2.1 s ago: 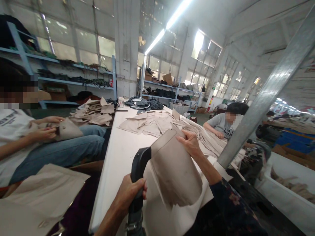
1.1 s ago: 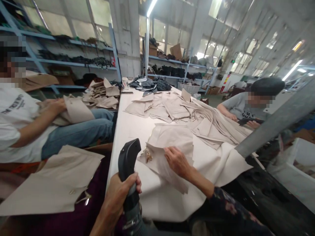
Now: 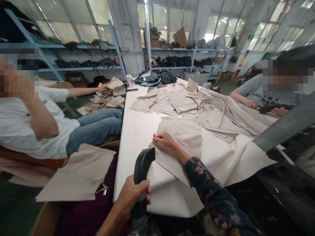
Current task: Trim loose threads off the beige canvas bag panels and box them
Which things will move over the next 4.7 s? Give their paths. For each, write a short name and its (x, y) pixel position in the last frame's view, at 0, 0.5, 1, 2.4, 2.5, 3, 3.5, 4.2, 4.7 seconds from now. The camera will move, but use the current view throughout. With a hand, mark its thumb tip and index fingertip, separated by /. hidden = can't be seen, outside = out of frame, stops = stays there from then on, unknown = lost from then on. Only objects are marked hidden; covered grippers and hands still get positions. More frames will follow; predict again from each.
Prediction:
black thread trimmer with hose: (141, 174) (152, 162) (153, 174) (182, 171) (181, 171) (141, 167) (128, 172) (147, 173) (141, 168)
beige canvas bag panel: (180, 146) (181, 146) (180, 145) (180, 148) (180, 149) (178, 153) (182, 132) (176, 145) (178, 147)
left hand: (153, 179)/(150, 189) (161, 164)/(159, 167) (162, 177)/(160, 180) (188, 179)/(188, 182) (187, 177)/(187, 179) (152, 169)/(151, 179) (142, 174)/(141, 186) (158, 175)/(155, 181) (153, 171)/(151, 180)
right hand: (155, 139)/(156, 143) (157, 138)/(157, 143) (157, 137)/(158, 142) (197, 167)/(195, 167) (195, 168)/(194, 171) (191, 155)/(192, 149) (169, 139)/(161, 132) (169, 163)/(167, 165) (169, 164)/(169, 168)

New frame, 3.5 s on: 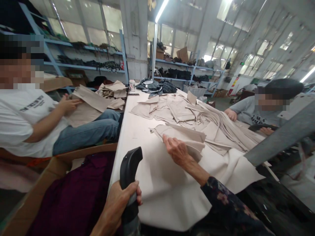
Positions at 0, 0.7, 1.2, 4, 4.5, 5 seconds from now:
black thread trimmer with hose: (128, 177) (146, 179) (141, 174) (143, 173) (121, 180) (116, 187)
beige canvas bag panel: (182, 141) (174, 154) (176, 156) (175, 193) (191, 135) (173, 154)
left hand: (142, 179)/(140, 193) (156, 182)/(153, 188) (153, 177)/(150, 187) (155, 178)/(152, 187) (139, 187)/(136, 200) (132, 193)/(129, 204)
right hand: (169, 147)/(162, 139) (166, 171)/(164, 173) (166, 172)/(166, 177) (170, 155)/(166, 156) (193, 113)/(186, 113) (162, 178)/(159, 179)

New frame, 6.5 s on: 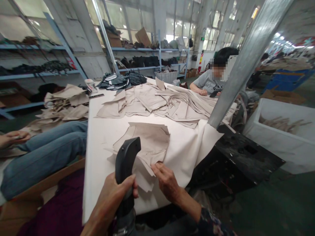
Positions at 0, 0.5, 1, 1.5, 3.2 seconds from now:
black thread trimmer with hose: (124, 169) (145, 163) (147, 165) (146, 163) (109, 182)
beige canvas bag panel: (144, 149) (140, 148) (140, 146) (140, 145) (143, 187)
left hand: (138, 174)/(136, 187) (153, 170)/(151, 173) (155, 172)/(152, 175) (154, 170)/(152, 174) (121, 183)/(118, 189)
right hand: (157, 175)/(149, 167) (167, 151)/(167, 151) (160, 143)/(165, 145) (162, 145)/(166, 149) (129, 159)/(130, 162)

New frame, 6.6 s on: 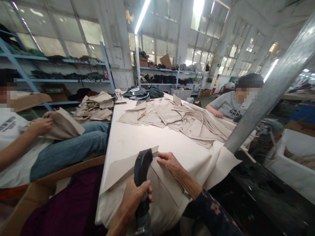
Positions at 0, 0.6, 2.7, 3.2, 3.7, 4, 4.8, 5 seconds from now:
black thread trimmer with hose: (141, 175) (135, 188) hidden hidden (123, 171) (126, 188) (126, 184) (136, 183)
beige canvas bag panel: (150, 189) (151, 196) (98, 163) stops
beige canvas bag panel: (167, 113) (167, 113) (167, 113) (165, 112) (142, 141) (133, 150) (138, 149) (139, 149)
left hand: (153, 181)/(152, 192) (149, 191)/(148, 205) unknown

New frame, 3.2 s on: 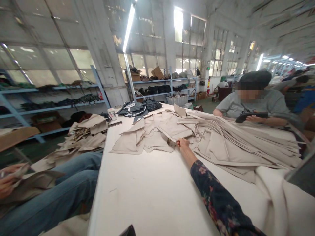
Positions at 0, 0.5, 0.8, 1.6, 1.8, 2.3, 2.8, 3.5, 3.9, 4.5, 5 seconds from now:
beige canvas bag panel: (170, 128) (146, 193) (132, 227) (144, 228) (146, 227) (152, 214) (153, 220) (158, 212) (157, 214) (142, 217) outside
right hand: (177, 135)/(177, 134) (170, 208)/(176, 213) outside outside outside outside outside outside outside (180, 187)/(180, 194) (184, 195)/(181, 204)

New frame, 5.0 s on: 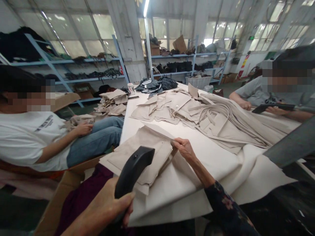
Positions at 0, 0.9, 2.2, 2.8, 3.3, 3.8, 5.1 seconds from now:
black thread trimmer with hose: (128, 177) (148, 191) (135, 193) (137, 206) (139, 199) (143, 209) (157, 196)
beige canvas bag panel: (143, 154) (134, 166) (133, 183) (136, 201) (137, 215) (137, 216) (144, 213)
left hand: (139, 195)/(133, 205) (151, 215)/(156, 201) (146, 203)/(143, 216) (148, 225)/(144, 232) (151, 214)/(148, 229) (154, 235)/outside (166, 218)/(163, 223)
right hand: (173, 142)/(171, 147) (177, 155)/(178, 163) (169, 180)/(169, 174) (174, 167)/(168, 167) (172, 182)/(171, 184) (171, 179)/(169, 180) (178, 188)/(170, 188)

